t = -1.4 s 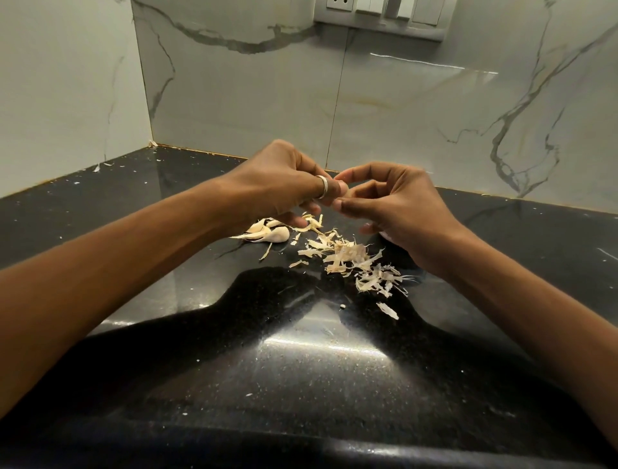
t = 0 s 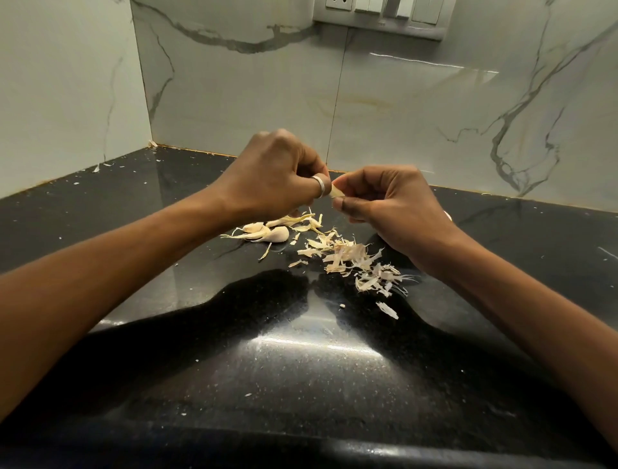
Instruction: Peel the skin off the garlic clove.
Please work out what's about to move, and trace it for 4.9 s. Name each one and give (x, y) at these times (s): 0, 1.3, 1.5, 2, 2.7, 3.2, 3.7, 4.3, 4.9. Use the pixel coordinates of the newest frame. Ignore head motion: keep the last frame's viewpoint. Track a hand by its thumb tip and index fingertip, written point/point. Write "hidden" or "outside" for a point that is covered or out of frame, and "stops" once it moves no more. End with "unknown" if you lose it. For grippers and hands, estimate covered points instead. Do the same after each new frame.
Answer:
garlic clove: (335, 191) (334, 193) (332, 200) (332, 199) (339, 189) (353, 170) (351, 180) (338, 188) (336, 191)
left hand: (322, 178)/(326, 185) (320, 184)/(325, 193) (320, 188)/(320, 200) (322, 187)/(327, 202) (319, 184)/(315, 203) (308, 192)/(303, 207) (313, 198)/(321, 203) (336, 184)/(333, 185) (325, 186)/(326, 198)
right hand: (337, 204)/(333, 192) (337, 201)/(330, 198) (333, 206)/(327, 200) (324, 205)/(331, 204) (335, 205)/(337, 192) (352, 182)/(353, 171) (355, 191)/(346, 177) (339, 197)/(330, 181) (339, 202)/(331, 184)

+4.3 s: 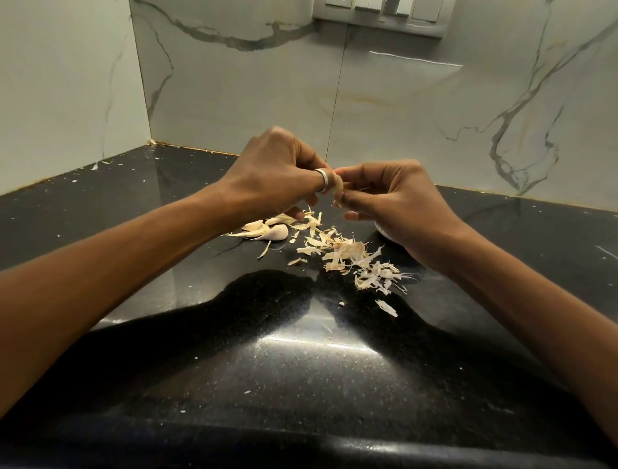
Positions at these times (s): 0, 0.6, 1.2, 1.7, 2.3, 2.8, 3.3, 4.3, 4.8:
garlic clove: (338, 186) (336, 189) (346, 178) (351, 173) (344, 183) (342, 184) stops
left hand: (335, 182)/(333, 183) (324, 184)/(325, 196) (323, 174)/(317, 192) (326, 172)/(316, 198) (339, 187)/(342, 183) (333, 191)/(342, 189) (337, 189)/(342, 190) (331, 196)/(346, 171) (339, 190)/(342, 171)
right hand: (338, 195)/(330, 179) (338, 200)/(331, 182) (349, 187)/(342, 174) (354, 180)/(345, 172) (349, 190)/(337, 180) (351, 188)/(335, 180) (351, 189)/(336, 179) (354, 188)/(348, 177) (357, 186)/(352, 174)

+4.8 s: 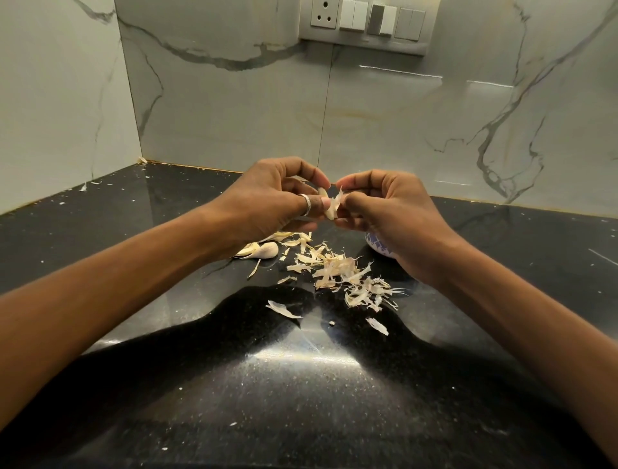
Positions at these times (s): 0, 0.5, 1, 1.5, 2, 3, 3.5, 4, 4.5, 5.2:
garlic clove: (325, 201) (324, 200) (322, 195) (326, 187) (327, 188) (386, 206) hidden hidden hidden hidden
garlic clove: (244, 244) (244, 244) (244, 244) (244, 244) (244, 244) (244, 244) (244, 244) (241, 243) (268, 220) (292, 216)
left hand: (327, 207)/(329, 188) (321, 202)/(325, 186) (318, 197)/(323, 180) (324, 201)/(327, 173) (318, 189)/(323, 180) (314, 180)/(293, 177) (285, 172)/(280, 174) (251, 167)/(267, 169) (268, 173)/(281, 169) (322, 212)/(328, 210)
right hand: (345, 202)/(339, 191) (359, 187)/(353, 181) (349, 188)/(337, 193) (338, 200)/(337, 191) (338, 193)/(335, 193) (387, 201)/(386, 201) (302, 202)/(292, 197) (249, 239)/(231, 239) (269, 232)/(269, 224) (327, 203)/(322, 206)

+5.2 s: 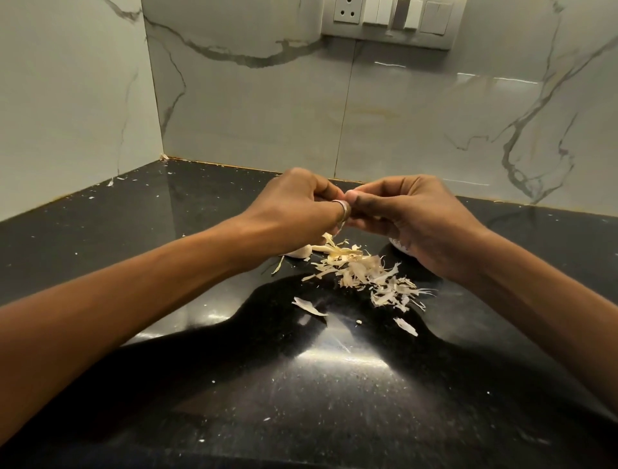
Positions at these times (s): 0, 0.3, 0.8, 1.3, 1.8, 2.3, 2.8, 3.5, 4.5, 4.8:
garlic clove: (317, 213) (328, 212) (348, 209) (351, 214) (352, 213) (353, 209) (355, 204) (354, 215) (360, 194) (354, 193)
left hand: (348, 209)/(354, 208) (338, 214)/(350, 205) (351, 210)/(347, 230) (345, 213)/(343, 222) (330, 216)/(334, 225) (333, 212)/(337, 225) (332, 209)/(336, 218) (336, 218)/(335, 236) (344, 204)/(354, 221) (349, 199)/(359, 209)
right hand: (354, 200)/(347, 204) (347, 201)/(349, 208) (351, 204)/(350, 212) (351, 211)/(370, 231) (347, 209)/(369, 237) (354, 204)/(375, 233) (361, 198)/(363, 231) (352, 209)/(360, 237) (367, 193)/(361, 223) (358, 202)/(353, 221)

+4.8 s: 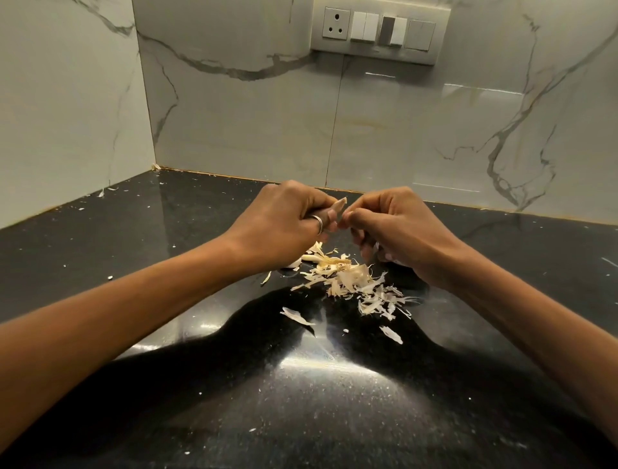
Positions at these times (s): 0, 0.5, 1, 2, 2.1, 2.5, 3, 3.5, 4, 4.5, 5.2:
garlic clove: (340, 204) (337, 215) (338, 223) (343, 218) (342, 219) (342, 209) (341, 197) (344, 211) (343, 209) (342, 208) (328, 189)
left hand: (336, 209)/(346, 219) (330, 218)/(333, 231) (315, 225)/(312, 238) (335, 217)/(336, 241) (335, 219)/(343, 236) (338, 228)/(350, 234) (341, 204)/(345, 210) (338, 218)/(341, 212) (340, 218)/(344, 204) (340, 222)/(352, 196) (321, 205)/(337, 177)
right hand: (345, 212)/(341, 230) (343, 213)/(342, 230) (347, 221)/(342, 244) (349, 210)/(350, 238) (349, 209)/(349, 238) (352, 210)/(353, 240) (352, 204)/(340, 211) (350, 209)/(341, 219) (346, 210)/(341, 222) (347, 205)/(339, 217) (345, 219)/(346, 226)

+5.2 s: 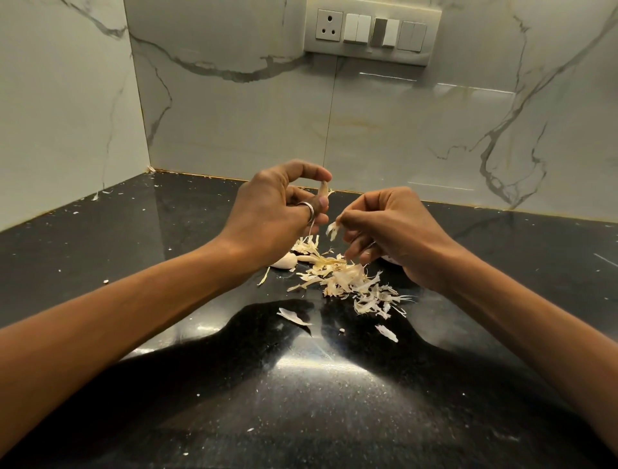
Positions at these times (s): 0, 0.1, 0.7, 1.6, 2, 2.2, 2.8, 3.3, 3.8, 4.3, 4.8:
garlic clove: (323, 191) (324, 191) (333, 199) (331, 198) (333, 200) (332, 203) (334, 203) (336, 210) (338, 212) (328, 197) (307, 184)
left hand: (316, 206)/(332, 178) (317, 206)/(332, 179) (331, 216)/(340, 188) (327, 210)/(333, 183) (328, 208)/(328, 190) (339, 218)/(334, 196) (332, 209)/(339, 194) (336, 212)/(340, 198) (338, 221)/(340, 197) (335, 211)/(329, 190) (311, 193)/(308, 177)
right hand: (340, 220)/(341, 226) (348, 211)/(340, 221) (345, 200)/(339, 207) (343, 217)/(339, 223) (342, 202)/(337, 202) (342, 201)/(338, 203) (352, 199)/(342, 210) (351, 202)/(345, 212) (347, 203)/(343, 215) (352, 200)/(352, 213) (347, 208)/(351, 222)

